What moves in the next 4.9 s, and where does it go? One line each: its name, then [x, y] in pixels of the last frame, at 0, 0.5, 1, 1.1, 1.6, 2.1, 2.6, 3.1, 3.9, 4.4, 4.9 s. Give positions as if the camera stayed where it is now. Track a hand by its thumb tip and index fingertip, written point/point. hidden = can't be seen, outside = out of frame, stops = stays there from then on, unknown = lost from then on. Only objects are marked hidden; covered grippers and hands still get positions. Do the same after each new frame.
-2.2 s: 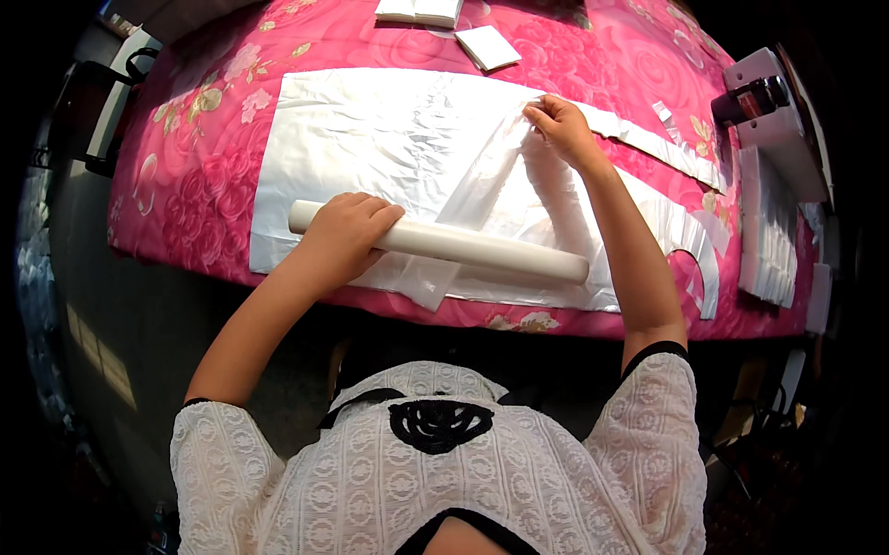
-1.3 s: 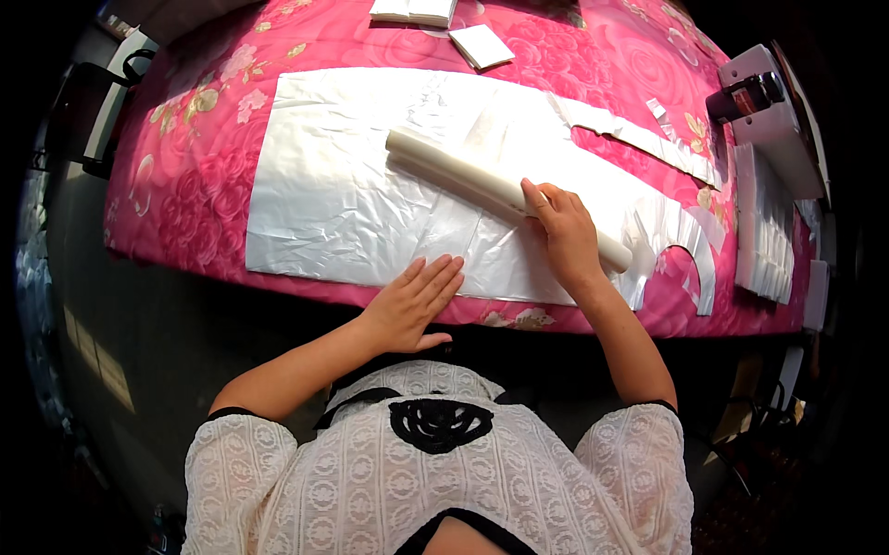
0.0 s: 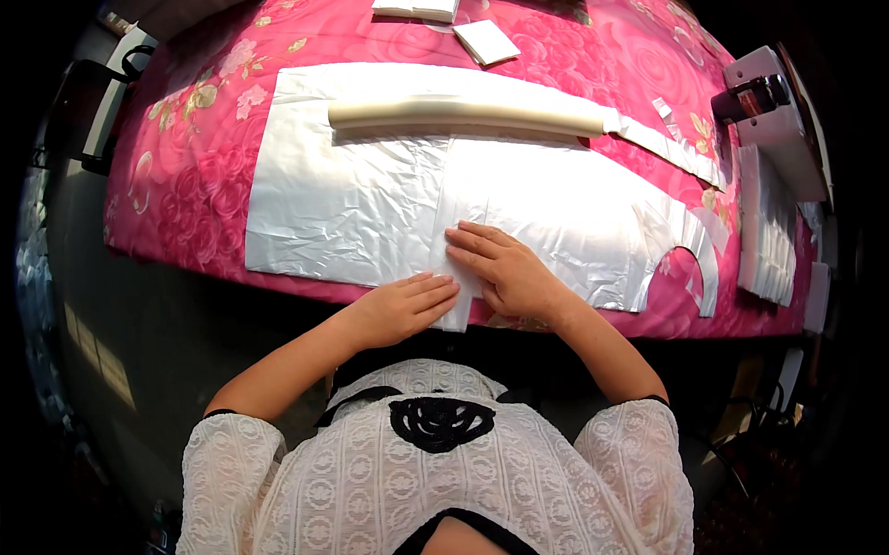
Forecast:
thin white plastic apron: [467, 211] [465, 232] [472, 183] [471, 179] [475, 181] [480, 208] [472, 197] [490, 197] [438, 255] [403, 295] [494, 40]
left hand: [426, 322]/[453, 300] [438, 266]/[455, 226] [463, 256]/[467, 200] [463, 254]/[466, 200] [450, 222]/[470, 199] [454, 232]/[455, 200] [458, 208]/[429, 162] [501, 231]/[487, 164] [405, 307]/[415, 305] [385, 321]/[379, 293] [373, 313]/[368, 280]
right hand: [487, 273]/[455, 244] [485, 243]/[476, 231] [480, 204]/[486, 207] [481, 210]/[494, 183] [499, 211]/[480, 188] [494, 220]/[496, 224] [486, 191]/[497, 210] [487, 190]/[498, 212] [425, 223]/[435, 174] [422, 265]/[426, 260] [500, 70]/[521, 59]

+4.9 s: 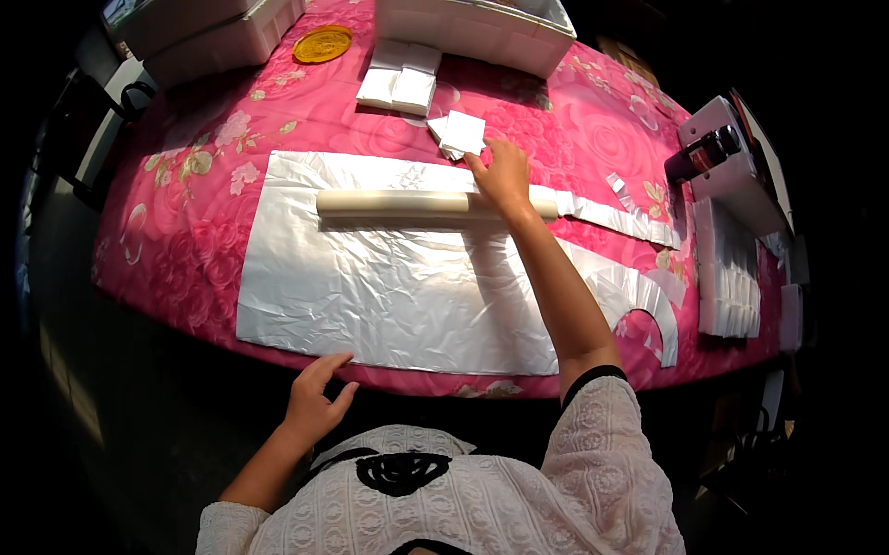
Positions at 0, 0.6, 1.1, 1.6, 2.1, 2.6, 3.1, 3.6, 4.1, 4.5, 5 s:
white plastic tube: [439, 204] [457, 292] [494, 304] [501, 306] [501, 306] [501, 306] [501, 306] [500, 308] [521, 313] [515, 313] [513, 314]
thin white plastic apron: [424, 264] [424, 264] [514, 278] [538, 294] [446, 277] [425, 282] [408, 276] [393, 263] [409, 267] [415, 264] [400, 257]
left hand: [355, 386]/[350, 356] [466, 348]/[464, 285] [503, 358]/[507, 296] [508, 325]/[505, 318] [386, 303]/[388, 294] [408, 330]/[404, 316] [374, 290]/[374, 288] [324, 263]/[329, 254] [371, 259]/[395, 235] [491, 327]/[498, 282] [493, 328]/[494, 283]
right hand: [468, 162]/[487, 150] [505, 332]/[511, 296] [645, 302]/[653, 295] [502, 351]/[514, 338] [576, 304]/[601, 278] [450, 351]/[456, 328] [633, 305]/[631, 306] [485, 404]/[496, 395] [499, 409]/[504, 408] [508, 377]/[517, 385] [610, 194]/[592, 184]

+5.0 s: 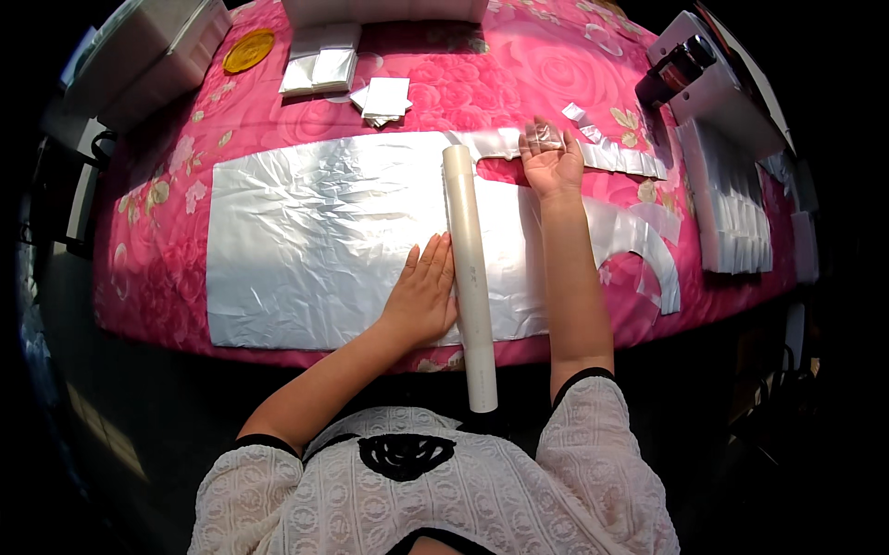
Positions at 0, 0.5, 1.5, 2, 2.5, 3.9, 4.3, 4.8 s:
white plastic tube: [471, 272] [471, 272] [449, 283] [295, 291] [239, 299] [307, 257] [328, 269] [344, 325]
thin white plastic apron: [354, 236] [345, 239] [313, 255] [261, 265] [228, 252] [309, 234] [332, 242] [353, 302]
left hand: [457, 294]/[451, 246] [461, 300]/[452, 245] [335, 420]/[339, 411] [299, 419]/[303, 410] [281, 380]/[266, 365] [307, 414]/[350, 375] [293, 365]/[350, 386] [333, 380]/[338, 385]
right hand: [574, 129]/[552, 122] [338, 172]/[356, 118] [431, 338]/[417, 282] [316, 314]/[289, 281] [213, 294]/[203, 254] [333, 373]/[317, 340] [325, 379]/[318, 358] [392, 297]/[396, 282]

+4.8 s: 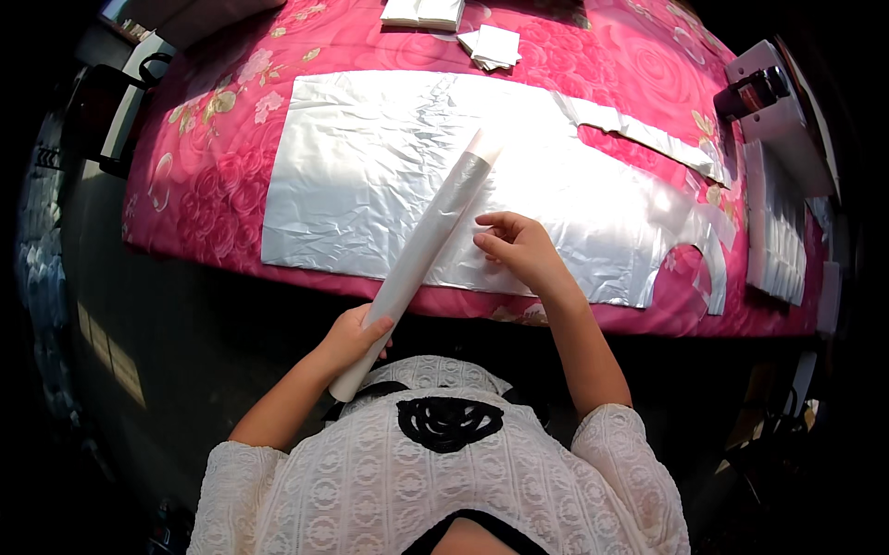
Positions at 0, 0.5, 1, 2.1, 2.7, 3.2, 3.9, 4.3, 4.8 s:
white plastic tube: [414, 261] [413, 282] [379, 333] [481, 218] [497, 249] [494, 107] stops
thin white plastic apron: [428, 239] [433, 251] [545, 191] [486, 183] [473, 200] [473, 210] [471, 237] [475, 185] [476, 178]
left hand: [393, 318]/[393, 324] [387, 345]/[390, 336] [339, 384]/[348, 367] [467, 333]/[479, 271] [470, 316]/[486, 282] [454, 319]/[474, 287] [445, 277]/[460, 234] [461, 233]/[458, 185] [469, 255]/[469, 205]
right hand: [478, 238]/[478, 225] [491, 178]/[494, 185] [621, 128]/[617, 131] [487, 222]/[482, 186] [520, 259]/[503, 225] [504, 130]/[487, 96] [490, 250]/[478, 231] [490, 209]/[491, 219] [488, 224]/[488, 182]

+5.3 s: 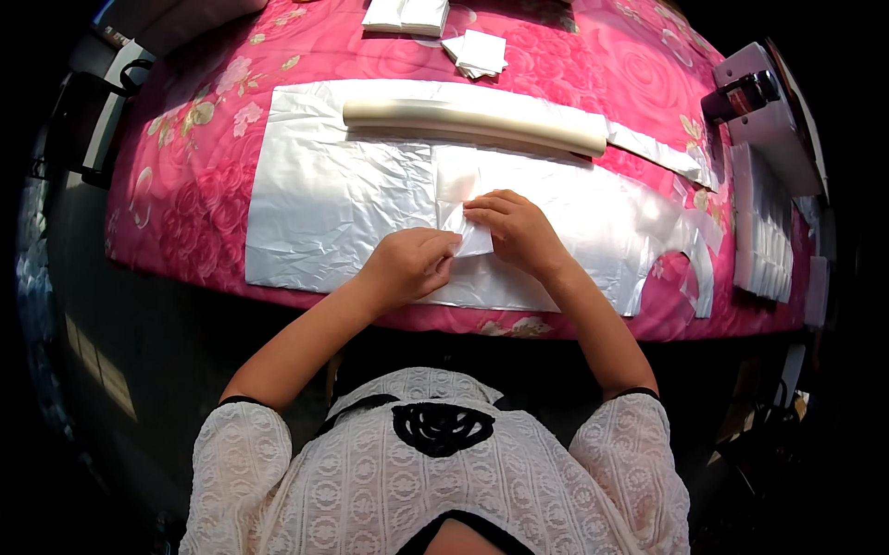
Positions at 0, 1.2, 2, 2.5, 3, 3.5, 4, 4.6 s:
white plastic tube: [478, 118] [478, 118] [478, 118] [478, 118] [478, 118] [477, 123] [522, 173] [536, 228]
thin white plastic apron: [465, 215] [464, 221] [413, 289] [383, 328] [486, 54] stops
left hand: [448, 270]/[444, 252] [464, 252]/[459, 187] [394, 326]/[405, 316] [379, 337]/[376, 322] [378, 325]/[374, 294] [342, 311]/[344, 287] [404, 310]/[411, 281] [529, 270]/[538, 204]
right hand: [493, 230]/[468, 213] [467, 224]/[474, 232] [407, 233]/[414, 185] [400, 320]/[398, 309] [497, 55]/[507, 63] [513, 125]/[523, 104] [552, 234]/[562, 197] [561, 253]/[568, 216]

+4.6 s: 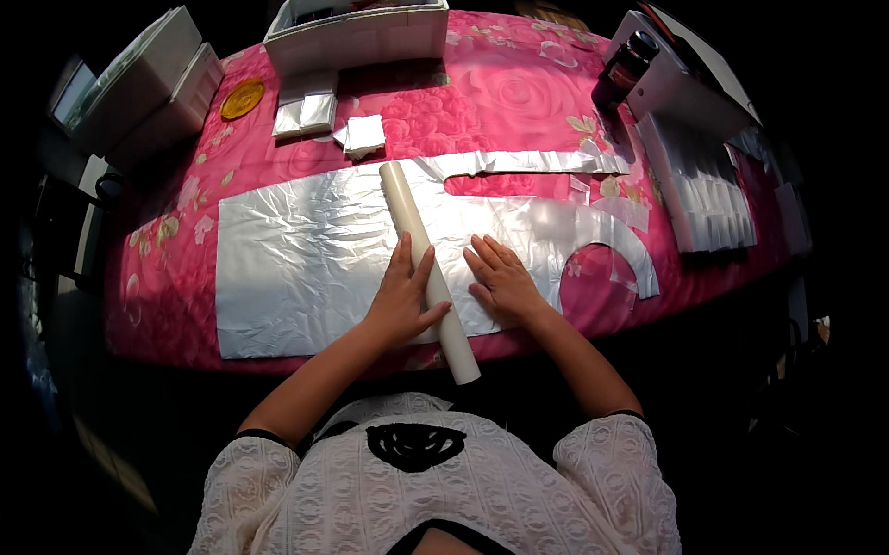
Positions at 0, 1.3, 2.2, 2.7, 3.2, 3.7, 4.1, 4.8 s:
white plastic tube: [428, 268] [444, 272] [450, 280] stops
thin white plastic apron: [389, 254] [400, 269] [346, 259] [346, 259] [346, 264] [347, 260] [345, 255] [338, 266]
left hand: [445, 306]/[433, 248] [372, 285]/[378, 290] [421, 286]/[424, 245] unknown
right hand: [475, 284]/[473, 250] [413, 364]/[416, 330] [454, 381]/[467, 380] [434, 221]/[445, 237] [624, 135]/[608, 125] [616, 80]/[604, 79] [474, 179]/[450, 138] [493, 263]/[498, 246]

